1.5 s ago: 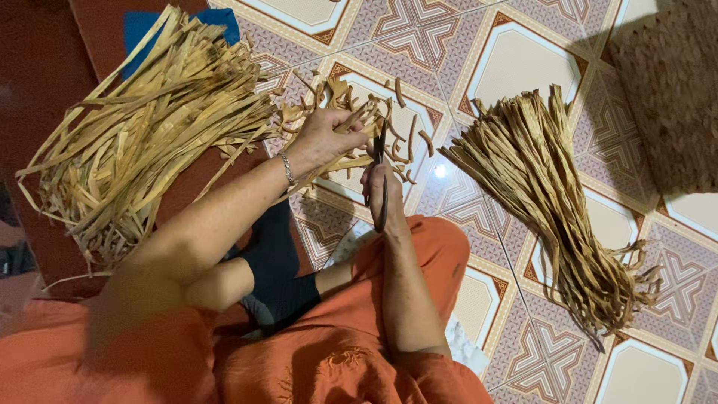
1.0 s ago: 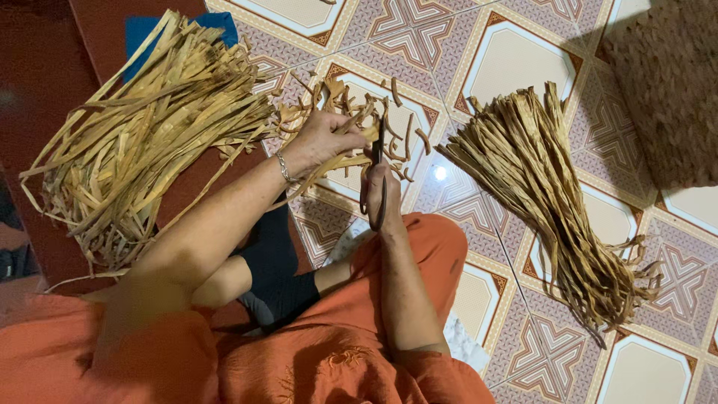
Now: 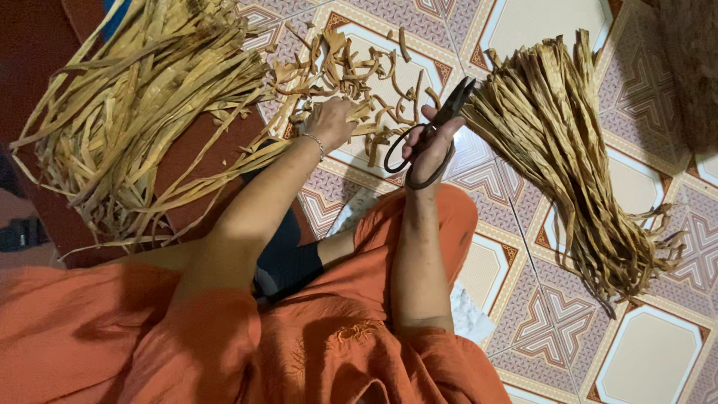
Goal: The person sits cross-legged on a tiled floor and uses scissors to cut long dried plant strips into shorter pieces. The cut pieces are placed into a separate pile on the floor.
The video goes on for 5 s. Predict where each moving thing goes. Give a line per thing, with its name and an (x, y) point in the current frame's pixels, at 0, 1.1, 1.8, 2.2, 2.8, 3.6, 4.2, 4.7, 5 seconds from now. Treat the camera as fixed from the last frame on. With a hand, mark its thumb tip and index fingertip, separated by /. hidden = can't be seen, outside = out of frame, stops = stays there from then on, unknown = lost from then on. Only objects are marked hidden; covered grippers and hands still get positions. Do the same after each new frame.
black metal scissors: (433, 127) (376, 117) (399, 114) (392, 118) (390, 121) (393, 121) (375, 121) (378, 116) (380, 114)
small bunch of long dried plant strips: (294, 143) (303, 118) (219, 115) (236, 120) (271, 123) (307, 120) (316, 117) (307, 120) (305, 124)
left hand: (356, 128)/(353, 113) (360, 93)/(356, 96) (249, 77)/(239, 69) (256, 92)/(255, 88) (308, 100)/(300, 83) (344, 112)/(335, 112) (365, 101)/(357, 104) (356, 98)/(350, 98) (351, 102)/(342, 109)
right hand: (464, 122)/(422, 110) (374, 120)/(368, 108) (417, 104)/(388, 107) (400, 112)/(378, 113) (395, 115)/(375, 117) (394, 118)/(381, 111) (375, 125)/(364, 121) (387, 116)/(362, 117) (388, 117)/(368, 114)

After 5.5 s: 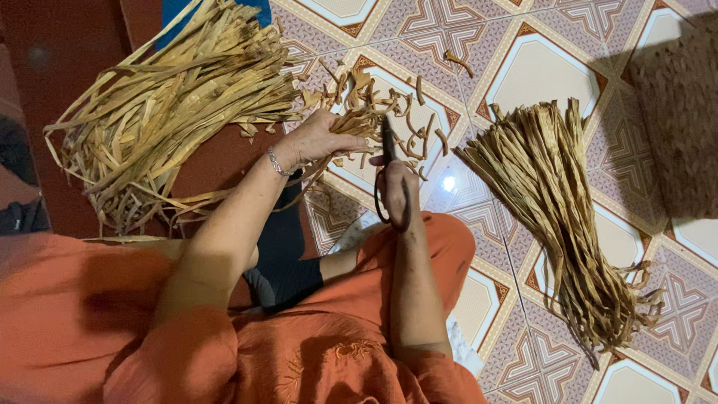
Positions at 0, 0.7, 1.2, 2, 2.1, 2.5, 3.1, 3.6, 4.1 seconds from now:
black metal scissors: (389, 160) (405, 157) (391, 153) (344, 136) (327, 139) (312, 158) stops
small bunch of long dried plant strips: (320, 151) (204, 65) (236, 72) (231, 115) (226, 134) (235, 149) (236, 151) (246, 147) (252, 145)
left hand: (361, 144)/(355, 145) (222, 30)/(214, 28) (270, 52)/(259, 51) (285, 101)/(273, 83) (275, 99)/(262, 86) (279, 125)/(273, 127) (289, 128)/(279, 133) (294, 125)/(292, 124) (297, 130)/(286, 137)
right hand: (402, 160)/(381, 156) (416, 148)/(391, 152) (393, 150)/(383, 165) (351, 137)/(340, 150) (335, 139)/(324, 156) (315, 157)/(301, 151) (310, 158)/(295, 146) (310, 162)/(299, 141) (318, 163)/(293, 144)

